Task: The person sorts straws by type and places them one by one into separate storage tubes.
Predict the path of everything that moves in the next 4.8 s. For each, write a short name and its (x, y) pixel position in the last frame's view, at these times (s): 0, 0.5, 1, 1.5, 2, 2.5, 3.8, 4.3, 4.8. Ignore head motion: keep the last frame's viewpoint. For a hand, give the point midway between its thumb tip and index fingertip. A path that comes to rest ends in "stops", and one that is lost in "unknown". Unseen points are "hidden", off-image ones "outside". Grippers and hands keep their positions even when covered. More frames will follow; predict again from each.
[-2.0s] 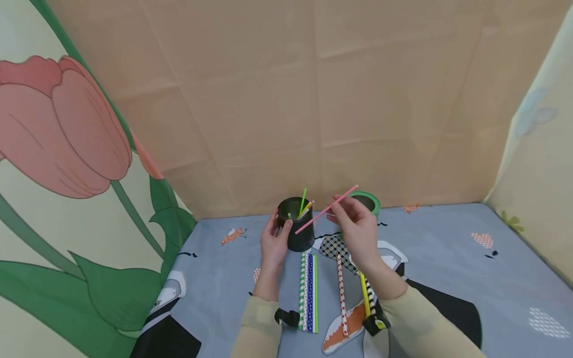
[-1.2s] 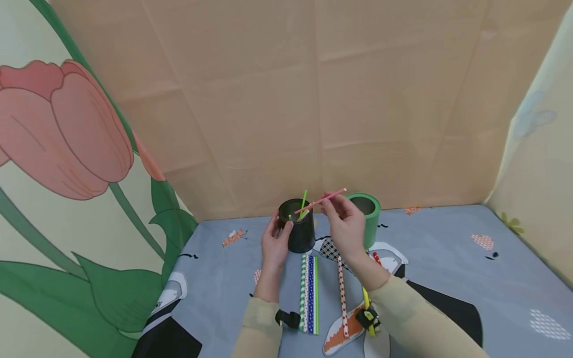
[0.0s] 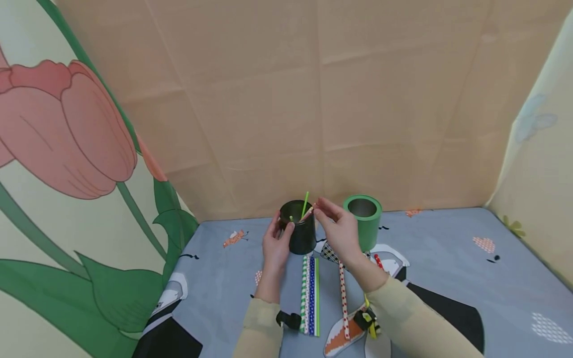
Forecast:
right hand: (328, 204) (332, 210) (330, 250) (327, 268) (327, 270) (326, 276) (330, 279) (329, 279) (330, 274)

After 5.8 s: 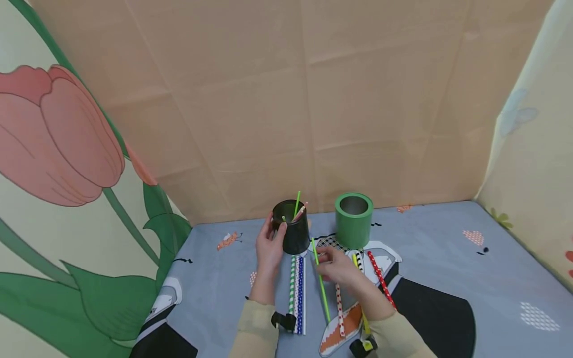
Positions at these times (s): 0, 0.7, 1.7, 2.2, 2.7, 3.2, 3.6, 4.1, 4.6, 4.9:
plain green straw: (321, 280) (320, 267) (324, 206) (315, 195) (298, 215) stops
right hand: (327, 261) (330, 248) (341, 198) (331, 190) (318, 196) (321, 198) (330, 209) (319, 249) (315, 263) (317, 270)

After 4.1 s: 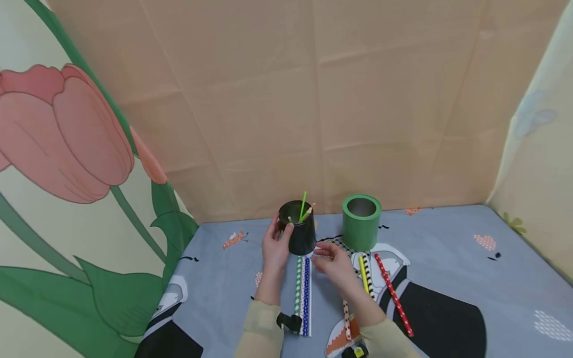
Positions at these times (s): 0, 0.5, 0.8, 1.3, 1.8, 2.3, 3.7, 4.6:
right hand: (326, 251) (321, 265) (324, 272) (322, 278) (321, 279) (324, 279) stops

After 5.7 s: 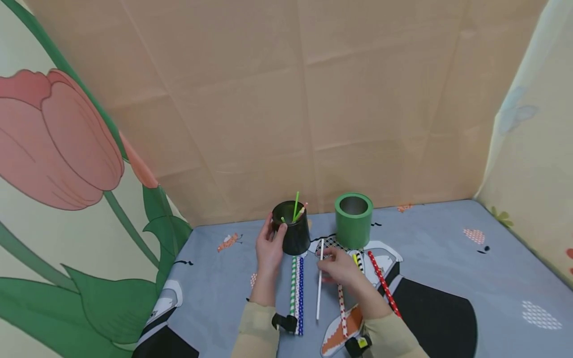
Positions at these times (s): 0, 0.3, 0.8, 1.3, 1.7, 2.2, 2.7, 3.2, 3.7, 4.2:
plain white straw: (320, 281) (318, 272) (323, 255) (328, 219) (324, 205) (308, 208) (298, 216) stops
right hand: (330, 260) (330, 253) (338, 234) (349, 205) (342, 199) (321, 203) (318, 205) (327, 204) (353, 191) (385, 186)

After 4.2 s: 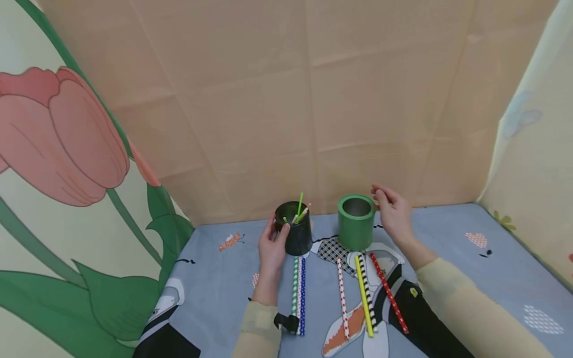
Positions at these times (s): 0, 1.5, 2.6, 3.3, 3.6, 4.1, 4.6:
right hand: (387, 187) (387, 203) (374, 202) stops

